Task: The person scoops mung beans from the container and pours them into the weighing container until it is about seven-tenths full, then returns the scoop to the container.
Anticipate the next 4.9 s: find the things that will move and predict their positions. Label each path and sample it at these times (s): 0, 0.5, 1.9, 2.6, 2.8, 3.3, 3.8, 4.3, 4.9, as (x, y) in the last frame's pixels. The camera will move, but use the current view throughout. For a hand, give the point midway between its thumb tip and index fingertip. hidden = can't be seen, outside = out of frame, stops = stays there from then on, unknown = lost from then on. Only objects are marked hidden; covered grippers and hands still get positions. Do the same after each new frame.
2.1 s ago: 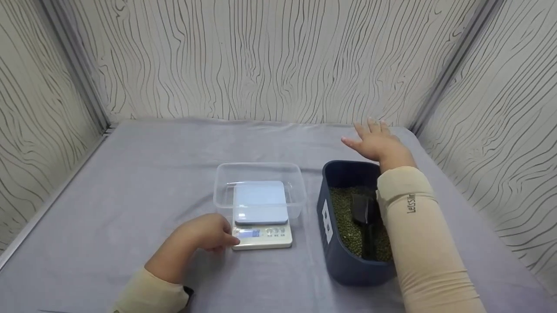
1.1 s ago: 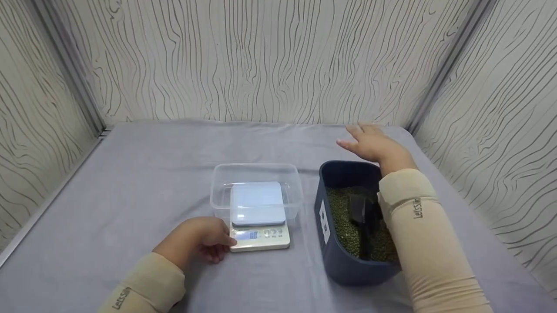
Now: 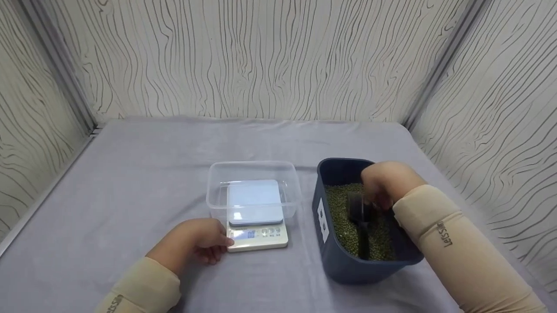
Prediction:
black plastic scoop: (360, 216) (356, 214) (346, 193) (350, 189) (350, 188) (345, 198) (337, 205) (334, 204) (350, 217)
right hand: (380, 211) (363, 205) (367, 194) (367, 185) (366, 178) (353, 194) (348, 210) (352, 216) (364, 208)

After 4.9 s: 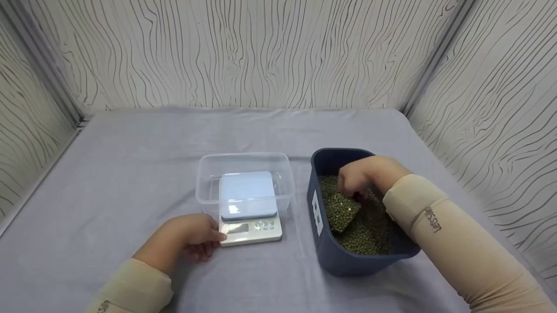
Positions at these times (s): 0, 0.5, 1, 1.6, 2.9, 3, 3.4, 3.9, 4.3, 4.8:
black plastic scoop: (346, 209) (350, 198) (358, 187) (365, 174) (368, 168) stops
right hand: (360, 199) (368, 188) (379, 176) (390, 169) stops

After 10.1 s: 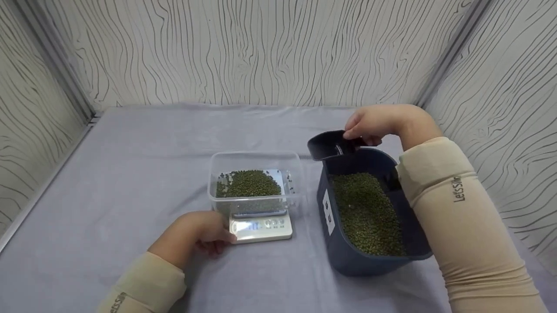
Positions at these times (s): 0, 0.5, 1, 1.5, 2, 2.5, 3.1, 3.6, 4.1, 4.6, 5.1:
black plastic scoop: (335, 144) (365, 142) (366, 160) (345, 172) (340, 179) (339, 186) (347, 196) (354, 204) (356, 208) (357, 208) (362, 204)
right hand: (358, 147) (386, 149) (391, 159) (359, 163) (351, 181) (347, 186) (350, 190) (361, 200) (368, 202) (370, 201) (382, 195)

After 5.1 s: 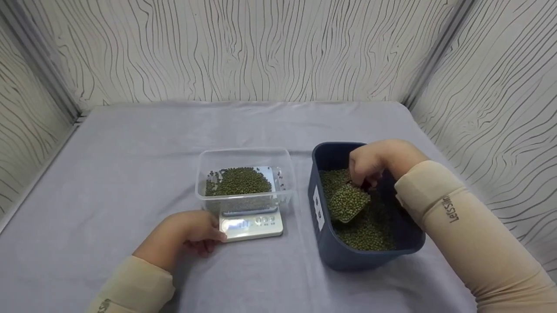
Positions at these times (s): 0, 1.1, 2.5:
black plastic scoop: (352, 199) (362, 185) (369, 162)
right hand: (372, 191) (382, 176) (389, 165)

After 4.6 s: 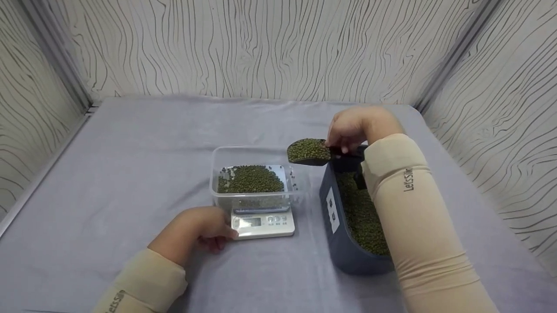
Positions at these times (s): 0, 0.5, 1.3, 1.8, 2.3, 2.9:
black plastic scoop: (317, 153) (304, 157) (304, 159) (294, 158) (292, 164) (298, 157)
right hand: (335, 155) (325, 159) (322, 159) (306, 153) (314, 162) (320, 158)

